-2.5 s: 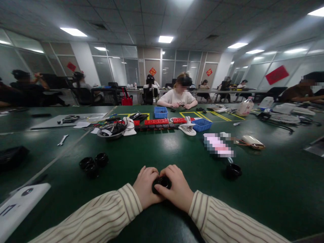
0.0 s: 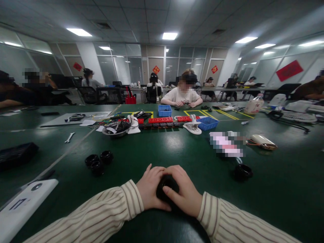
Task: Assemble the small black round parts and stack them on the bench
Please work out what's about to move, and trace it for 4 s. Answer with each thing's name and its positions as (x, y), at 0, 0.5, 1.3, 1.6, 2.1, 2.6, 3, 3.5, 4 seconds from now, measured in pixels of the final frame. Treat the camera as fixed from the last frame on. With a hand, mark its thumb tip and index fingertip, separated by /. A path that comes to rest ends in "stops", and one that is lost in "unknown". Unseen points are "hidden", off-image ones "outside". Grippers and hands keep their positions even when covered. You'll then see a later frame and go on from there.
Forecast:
black round ring nut: (169, 185) (164, 190) (167, 186) (165, 192) (168, 186) (166, 198) (168, 188) (164, 197) (169, 189)
left hand: (170, 210)/(170, 174) (165, 203)/(169, 186) (167, 199)/(167, 182) (165, 204)/(173, 183) (169, 201)/(166, 184) (166, 207)/(174, 180) (172, 210)/(167, 183) (166, 208)/(176, 186) (173, 211)/(167, 185)
right hand: (165, 188)/(162, 177) (166, 190)/(160, 189) (164, 191)/(163, 183) (170, 199)/(158, 198) (163, 190)/(165, 183) (169, 204)/(157, 202) (160, 193)/(164, 184) (172, 200)/(158, 202) (160, 196)/(165, 185)

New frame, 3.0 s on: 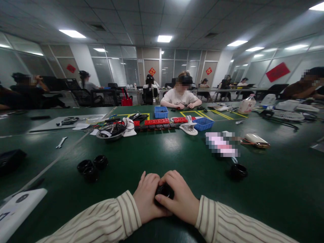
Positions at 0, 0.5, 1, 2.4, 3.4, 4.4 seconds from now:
black round ring nut: (165, 192) (160, 202) (165, 193) (158, 200) (158, 199) (164, 197)
left hand: (169, 215)/(164, 186) (163, 213)/(173, 189) (170, 216)/(164, 189) (160, 212)/(167, 197) stops
right hand: (156, 198)/(160, 188) (168, 205)/(154, 208) (156, 201)/(162, 189) (169, 209)/(161, 216) (166, 203)/(155, 207) (166, 199)/(159, 196)

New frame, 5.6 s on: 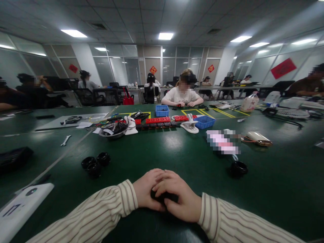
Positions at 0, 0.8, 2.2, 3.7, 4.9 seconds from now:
black round ring nut: (163, 196) (166, 189) (166, 192) (165, 188) (159, 186)
black round threaded socket: (158, 197) (162, 194) (161, 196) (162, 193) (154, 188)
left hand: (162, 209)/(173, 185) (166, 202)/(164, 185) (164, 208)/(171, 181) (166, 204)/(167, 182) (159, 197)/(163, 184)
right hand: (167, 201)/(158, 202) (162, 193)/(159, 187) (165, 198)/(157, 192) (160, 194)/(162, 185) (163, 191)/(155, 191)

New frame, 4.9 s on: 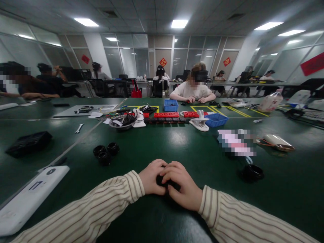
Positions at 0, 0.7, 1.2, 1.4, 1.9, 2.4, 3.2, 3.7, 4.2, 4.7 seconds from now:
black round ring nut: (166, 182) (169, 179) (168, 185) (170, 177) (171, 176) (185, 152) hidden hidden hidden (271, 177)
black round threaded socket: (162, 183) (165, 184) (163, 188) (167, 183) (166, 181) (170, 176) (178, 162) stops
left hand: (165, 191)/(170, 180) (171, 193)/(170, 174) (169, 198)/(172, 174) (174, 196)/(169, 171) (166, 189)/(169, 174) (167, 185)/(167, 173) (166, 185)/(161, 156) (164, 187)/(161, 157) unknown
right hand: (171, 187)/(163, 186) (167, 181)/(166, 175) (170, 187)/(163, 182) (165, 181)/(167, 171) (164, 182)/(166, 171) (183, 155)/(184, 148) (165, 174)/(161, 165) unknown

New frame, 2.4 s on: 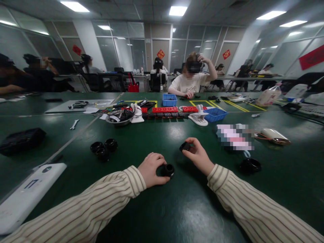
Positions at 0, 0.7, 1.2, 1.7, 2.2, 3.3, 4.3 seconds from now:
black round ring nut: (185, 146) hidden hidden hidden (269, 169) (269, 169) hidden
black round threaded socket: (169, 170) (177, 157) (177, 157) (177, 157) (178, 156) outside (268, 166)
left hand: (167, 179)/(166, 167) (166, 179)/(160, 151) (164, 182)/(160, 152) unknown
right hand: (183, 149)/(184, 143) (165, 169)/(161, 160) unknown

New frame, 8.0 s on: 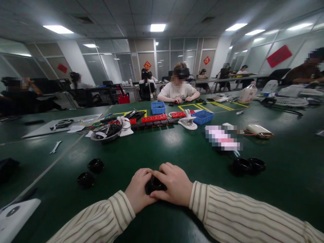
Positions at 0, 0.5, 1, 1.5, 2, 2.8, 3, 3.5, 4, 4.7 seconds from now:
black round socket with ring: (155, 185) (156, 187) (155, 188) (152, 193) (157, 196) (149, 196) (157, 194) (152, 194) (156, 192) (149, 193)
left hand: (157, 194)/(157, 179) (156, 197)/(156, 181) (155, 196)/(154, 182) (155, 206)/(160, 187) (162, 219)/(161, 176) (157, 210)/(164, 183) (161, 216)/(160, 178) (158, 206)/(157, 190) (160, 216)/(158, 181) (157, 211)/(160, 193)
right hand: (150, 197)/(151, 173) (151, 197)/(151, 178) (151, 197)/(151, 179) (159, 203)/(146, 196) (152, 219)/(146, 190) (156, 219)/(146, 219) (151, 210)/(148, 189) (155, 201)/(149, 201) (150, 206)/(148, 188) (157, 207)/(146, 214)

